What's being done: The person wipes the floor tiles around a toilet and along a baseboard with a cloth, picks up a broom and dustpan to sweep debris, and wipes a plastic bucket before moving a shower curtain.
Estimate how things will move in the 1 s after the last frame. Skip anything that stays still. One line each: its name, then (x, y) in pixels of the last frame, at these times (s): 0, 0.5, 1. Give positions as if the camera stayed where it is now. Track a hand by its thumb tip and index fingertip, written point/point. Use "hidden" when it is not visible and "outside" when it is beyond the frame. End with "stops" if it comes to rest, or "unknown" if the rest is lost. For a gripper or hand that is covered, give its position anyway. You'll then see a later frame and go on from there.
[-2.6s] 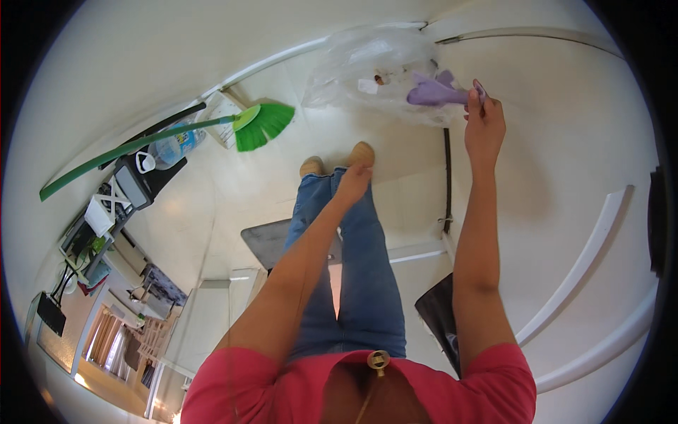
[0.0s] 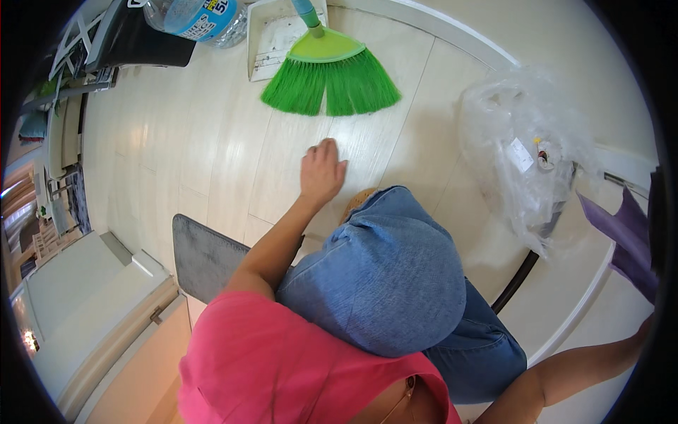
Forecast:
purple cleaning cloth: hidden (575, 266) (421, 158)
left hand: (349, 165)/(338, 144) (363, 159)/(359, 136) (288, 126)/(266, 119)

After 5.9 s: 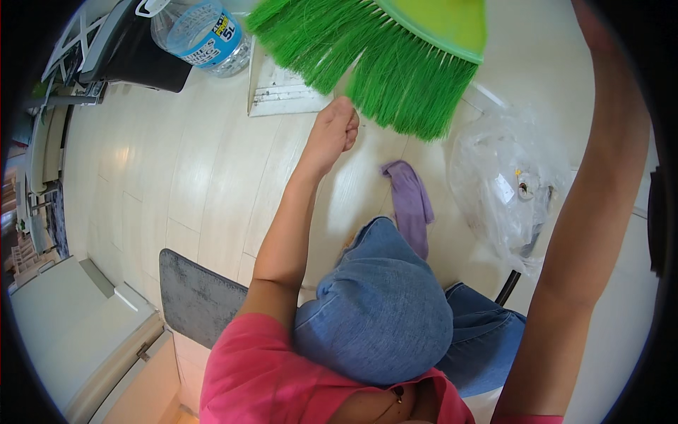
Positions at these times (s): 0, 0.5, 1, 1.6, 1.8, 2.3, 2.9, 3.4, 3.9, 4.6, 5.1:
purple cleaning cloth: (409, 201) (409, 201) (409, 201) (409, 201) (409, 201) (409, 201) (446, 237) (616, 277) (618, 306) (615, 294) (618, 281)
green broom: hidden hidden (316, 39) (288, 57) (295, 54) stops
clear plastic trash bag: (509, 189) (509, 189) (509, 189) (509, 189) (509, 189) (509, 189) (509, 189) (509, 189) (525, 200) (536, 214) (516, 190)
left hand: (342, 100)/(355, 122) (288, 162)/(295, 171) (364, 162)/(371, 149) (319, 176)/(300, 152) (366, 166)/(349, 136) (352, 186)/(343, 160) (344, 161)/(344, 159) (543, 181)/(538, 173) (552, 177)/(547, 150) (545, 181)/(551, 177) (516, 184)/(521, 165)

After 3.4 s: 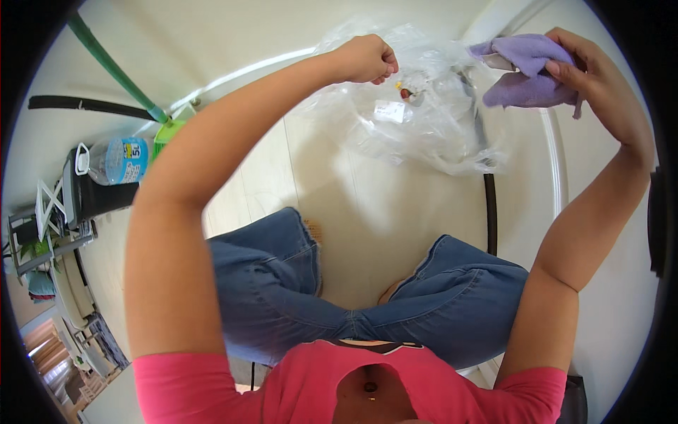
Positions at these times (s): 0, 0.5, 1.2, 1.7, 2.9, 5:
purple cleaning cloth: (527, 70) (573, 104) (557, 94) (539, 72) (575, 81) (551, 29)
clear plastic trash bag: (408, 106) (417, 103) (418, 106) (402, 103) (411, 100) (401, 93)
left hand: (394, 73)/(390, 71) (430, 62)/(412, 44) (404, 71)/(412, 62) (400, 97)/(398, 78) (402, 62)/(390, 64) (459, 102)/(450, 102)
right hand: (545, 62)/(545, 56) (571, 65)/(571, 59) (551, 46)/(552, 43) (534, 50)/(528, 45) (565, 26)/(566, 33) unknown

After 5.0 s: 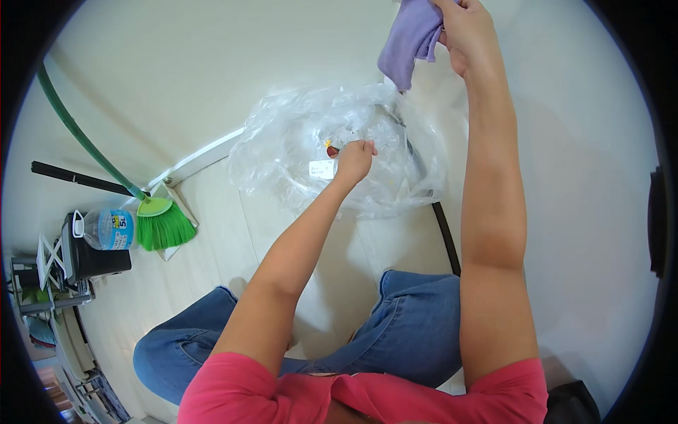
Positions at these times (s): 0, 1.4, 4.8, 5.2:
purple cleaning cloth: (409, 38) (427, 52) hidden hidden
clear plastic trash bag: (337, 151) (339, 156) (344, 167) (343, 159)
left hand: (385, 146)/(381, 148) (383, 135)/(375, 121) (303, 151)/(315, 121) (335, 116)/(320, 94)
right hand: outside/(437, 5) (479, 20)/(458, 2) unknown

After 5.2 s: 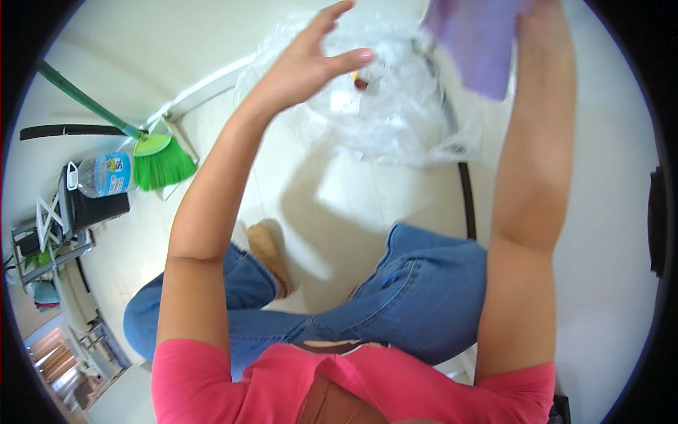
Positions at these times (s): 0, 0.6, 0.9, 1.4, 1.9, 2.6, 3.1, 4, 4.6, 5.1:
purple cleaning cloth: hidden outside outside outside (507, 7) (497, 1) (467, 2) (556, 202) outside (277, 413)
clear plastic trash bag: (371, 98) (371, 98) (371, 98) (371, 98) (371, 98) (379, 90) (359, 82) (391, 139) stops

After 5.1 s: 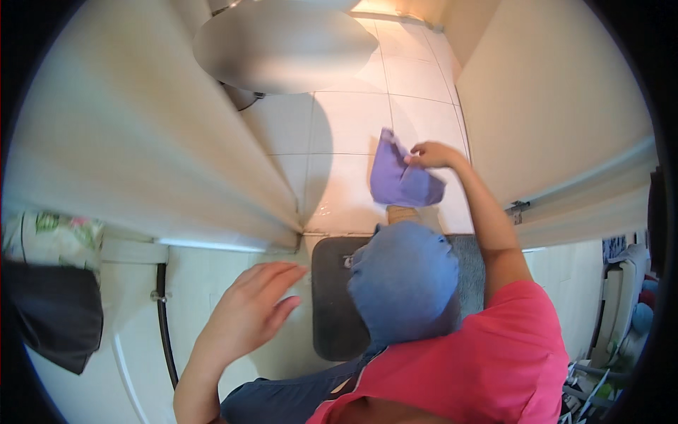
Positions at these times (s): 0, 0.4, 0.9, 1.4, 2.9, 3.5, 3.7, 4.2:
purple cleaning cloth: (400, 178) (367, 192) (449, 136) (345, 142) (364, 115) (378, 138) (375, 133) (364, 141)
left hand: (296, 301)/(299, 267) (304, 177)/(307, 151) (282, 188)/(282, 167) (305, 172)/(300, 158) (354, 152)/(326, 131) (349, 163)/(342, 161) (376, 137)/(361, 137) (314, 157)/(320, 161)
right hand: (407, 160)/(412, 150) (353, 199)/(344, 182) (447, 128)/(456, 125) (333, 149)/(328, 139) (358, 117)/(350, 113) (384, 126)/(366, 126) (382, 124)/(365, 124) (375, 128)/(358, 124)

